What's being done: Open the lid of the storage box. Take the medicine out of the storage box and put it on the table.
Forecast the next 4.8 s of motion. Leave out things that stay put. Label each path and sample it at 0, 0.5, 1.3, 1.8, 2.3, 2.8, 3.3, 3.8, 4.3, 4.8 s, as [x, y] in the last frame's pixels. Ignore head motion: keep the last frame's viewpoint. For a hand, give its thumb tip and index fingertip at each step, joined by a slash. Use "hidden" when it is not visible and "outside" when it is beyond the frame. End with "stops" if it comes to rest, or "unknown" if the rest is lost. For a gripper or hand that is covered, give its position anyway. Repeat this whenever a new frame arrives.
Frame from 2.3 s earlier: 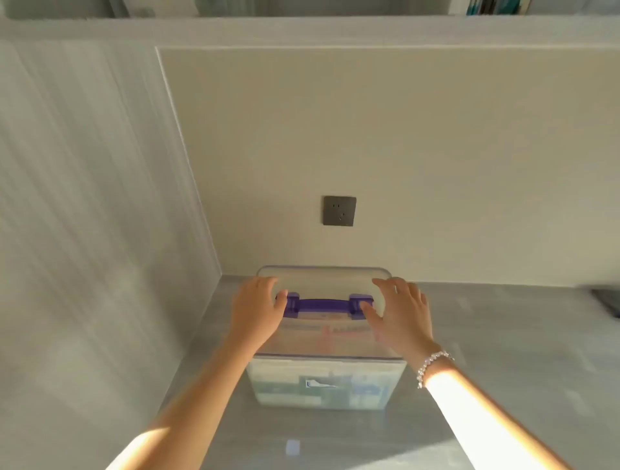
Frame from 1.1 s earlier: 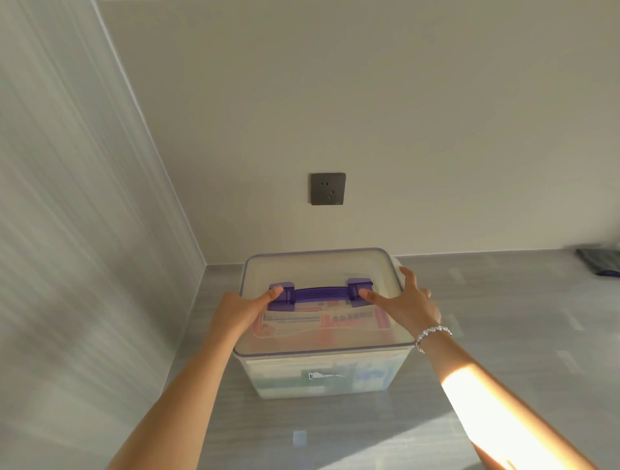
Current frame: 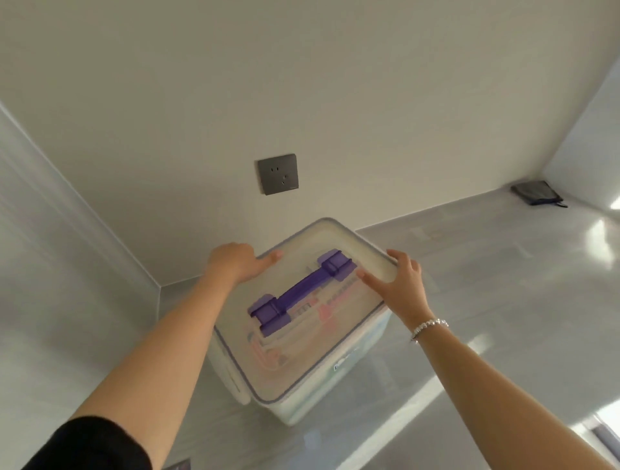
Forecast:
clear lid with purple handle: [302, 296] [309, 307] [314, 286] [431, 259] [474, 258] [435, 290] [443, 287] [448, 284] stops
translucent plastic storage box: [315, 354] [310, 354] [295, 342] [295, 342] [295, 342] [295, 342] [295, 342] [295, 342] [308, 326] [303, 310]
left hand: [281, 250]/[246, 265] [293, 250]/[283, 274] [282, 229]/[261, 244] [381, 221]/[362, 232] [437, 252]/[419, 262] [419, 290]/[390, 298] [438, 283]/[404, 281] [425, 257]/[414, 252] [394, 301]/[380, 317] [359, 321]/[338, 328]
right hand: [356, 274]/[385, 249] [366, 271]/[394, 294] [381, 267]/[411, 278] [478, 225]/[488, 229] [518, 241]/[520, 242] [475, 274]/[476, 265] [474, 271]/[477, 258] [430, 258]/[419, 245] [383, 264]/[377, 246] [386, 298]/[387, 272]

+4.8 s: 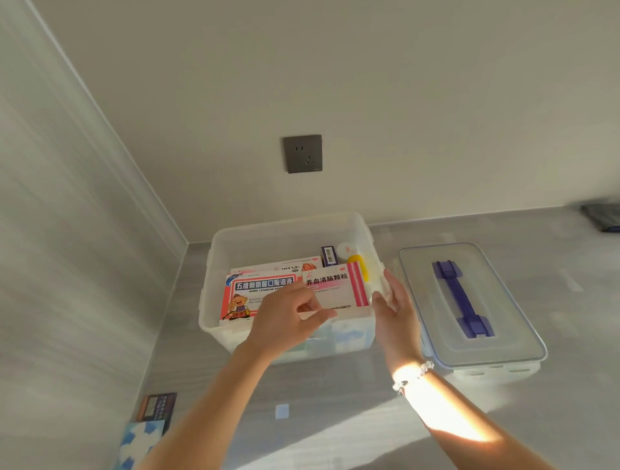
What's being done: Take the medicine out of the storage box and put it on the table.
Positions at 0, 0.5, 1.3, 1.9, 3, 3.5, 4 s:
red medicine box with cartoon bear: [257, 296] [257, 296] [257, 300] [250, 287] [247, 420] [249, 433] [249, 433]
left hand: [335, 309]/[315, 312] [298, 283]/[298, 288] [262, 277]/[259, 277] [230, 258]/[225, 256] [230, 398]/[233, 401] [191, 346]/[195, 342] [289, 284]/[288, 277]
right hand: [371, 294]/[378, 267] [357, 289]/[370, 265] [274, 279]/[289, 284] [282, 248]/[287, 248] [278, 391]/[286, 398] [249, 368]/[257, 358] [309, 290]/[324, 265]

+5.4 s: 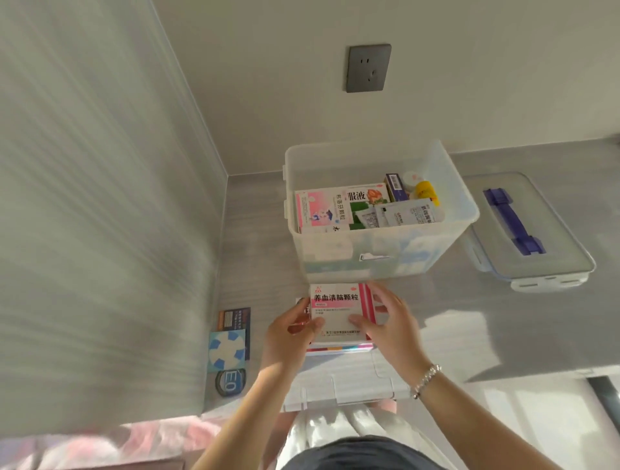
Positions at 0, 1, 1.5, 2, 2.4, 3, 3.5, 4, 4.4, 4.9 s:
bunch of silver medicine sachets: [402, 215] [402, 215] [407, 216] [402, 219] [402, 219] [391, 179] [397, 211] [404, 297] [401, 303] [402, 302]
left hand: [321, 317]/[313, 293] [385, 210]/[391, 203] [389, 195]/[382, 200] [386, 199]/[385, 206] [390, 190]/[388, 202] [393, 162]/[386, 165] [401, 208]/[374, 194] [408, 292]/[401, 277] [398, 296]/[388, 293] [396, 289]/[371, 281]
right hand: [348, 316]/[365, 280] [406, 224]/[404, 205] [404, 205]/[400, 187] [398, 214]/[382, 201] [394, 214]/[383, 207] [390, 168]/[385, 164] [417, 190]/[403, 177] [415, 284]/[414, 281] [405, 292]/[416, 291] [407, 286]/[412, 294]

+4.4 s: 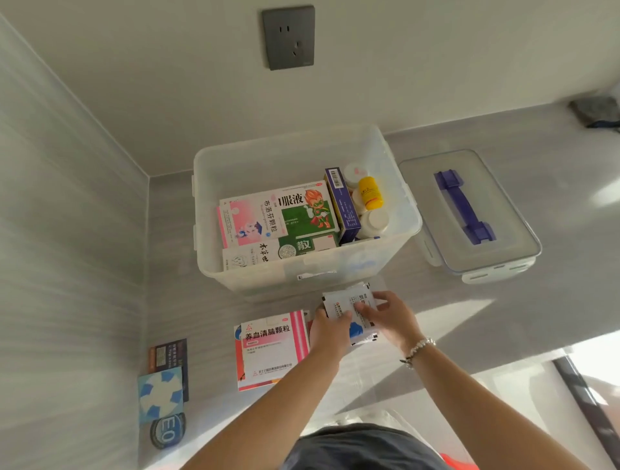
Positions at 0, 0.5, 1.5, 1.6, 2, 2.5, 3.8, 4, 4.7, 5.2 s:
small white and green medicine box: [260, 255] [260, 255] [260, 255] [260, 255] [267, 255] [279, 239] [377, 355] stops
left hand: [346, 310]/[337, 305] [343, 303]/[318, 293] [289, 212]/[295, 211] [291, 217]/[292, 216] [278, 238]/[285, 233] [274, 228]/[279, 214] [362, 355]/[350, 342] [363, 350]/[347, 338] [352, 271]/[351, 258] [305, 209]/[304, 211]
right hand: [353, 305]/[366, 299] [354, 298]/[363, 300] [315, 220]/[314, 208] [306, 220]/[304, 209] [288, 248]/[294, 249] [303, 228]/[302, 228] [389, 350]/[393, 338] [384, 347]/[386, 334] [391, 284]/[385, 266] [331, 209]/[329, 200]

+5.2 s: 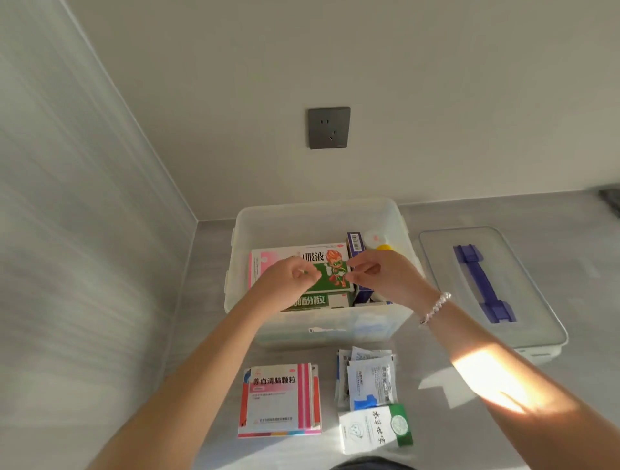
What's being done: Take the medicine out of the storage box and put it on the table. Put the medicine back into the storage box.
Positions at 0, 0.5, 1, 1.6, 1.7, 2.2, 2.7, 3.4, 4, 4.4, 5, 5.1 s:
long green and white medicine box: [312, 301] [303, 300] [300, 295] [348, 281] [379, 302] [512, 385] [497, 389] [486, 392] stops
left hand: [322, 269]/[321, 271] [309, 286]/[309, 284] [298, 266]/[302, 264] [308, 260]/[304, 252] [335, 284]/[330, 268] [471, 364]/[436, 358] [467, 377]/[446, 385] [444, 372]/[440, 365] [304, 408]/[297, 396] [266, 401]/[244, 385] [260, 400]/[255, 391] [260, 401]/[256, 393]
right hand: [345, 272]/[345, 264] [332, 296]/[341, 295] [331, 286]/[336, 285] [412, 265]/[404, 261] [442, 284]/[437, 287] [554, 378]/[555, 373] [528, 376]/[532, 375] [487, 372]/[489, 360] [354, 405]/[352, 391] [304, 409]/[304, 394] [296, 406]/[303, 390] [296, 407]/[306, 394]

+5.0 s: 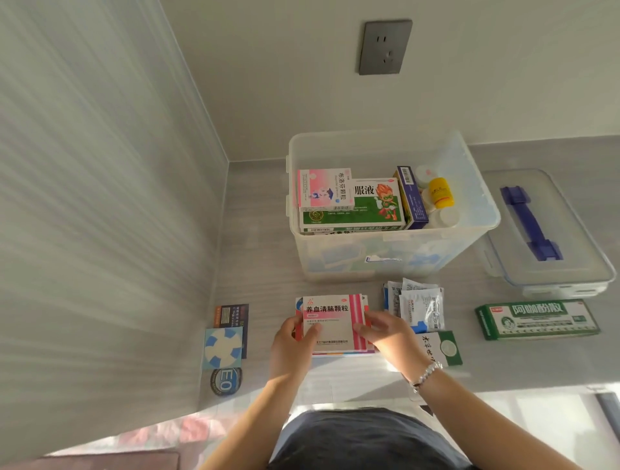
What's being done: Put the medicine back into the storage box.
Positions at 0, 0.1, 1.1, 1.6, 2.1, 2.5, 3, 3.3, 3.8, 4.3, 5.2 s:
red medicine box with cartoon bear: [334, 349] [334, 349] [334, 349] [334, 349] [334, 349] [334, 349] [333, 326] [336, 324] [335, 252] [355, 195] [342, 213]
white medicine box with pink stripes: [334, 322] [336, 323] [360, 200] [379, 180] [387, 183] [390, 178] stops
left hand: [317, 322]/[310, 316] [318, 323]/[310, 318] [340, 190]/[325, 179] [365, 178]/[358, 170] [373, 180]/[374, 174] [360, 201]/[368, 193] [314, 315]/[305, 307] [314, 318]/[306, 313] [294, 251]/[277, 234] [331, 184]/[317, 179] [317, 200]/[307, 192]
right hand: [352, 328]/[354, 317] [351, 330]/[357, 320] [384, 193]/[392, 168] [395, 170]/[400, 155] [400, 179]/[408, 173] [395, 197]/[395, 182] [352, 317]/[365, 302] [349, 325]/[352, 317] [370, 250]/[372, 224] [384, 177]/[393, 162] [367, 200]/[372, 183]

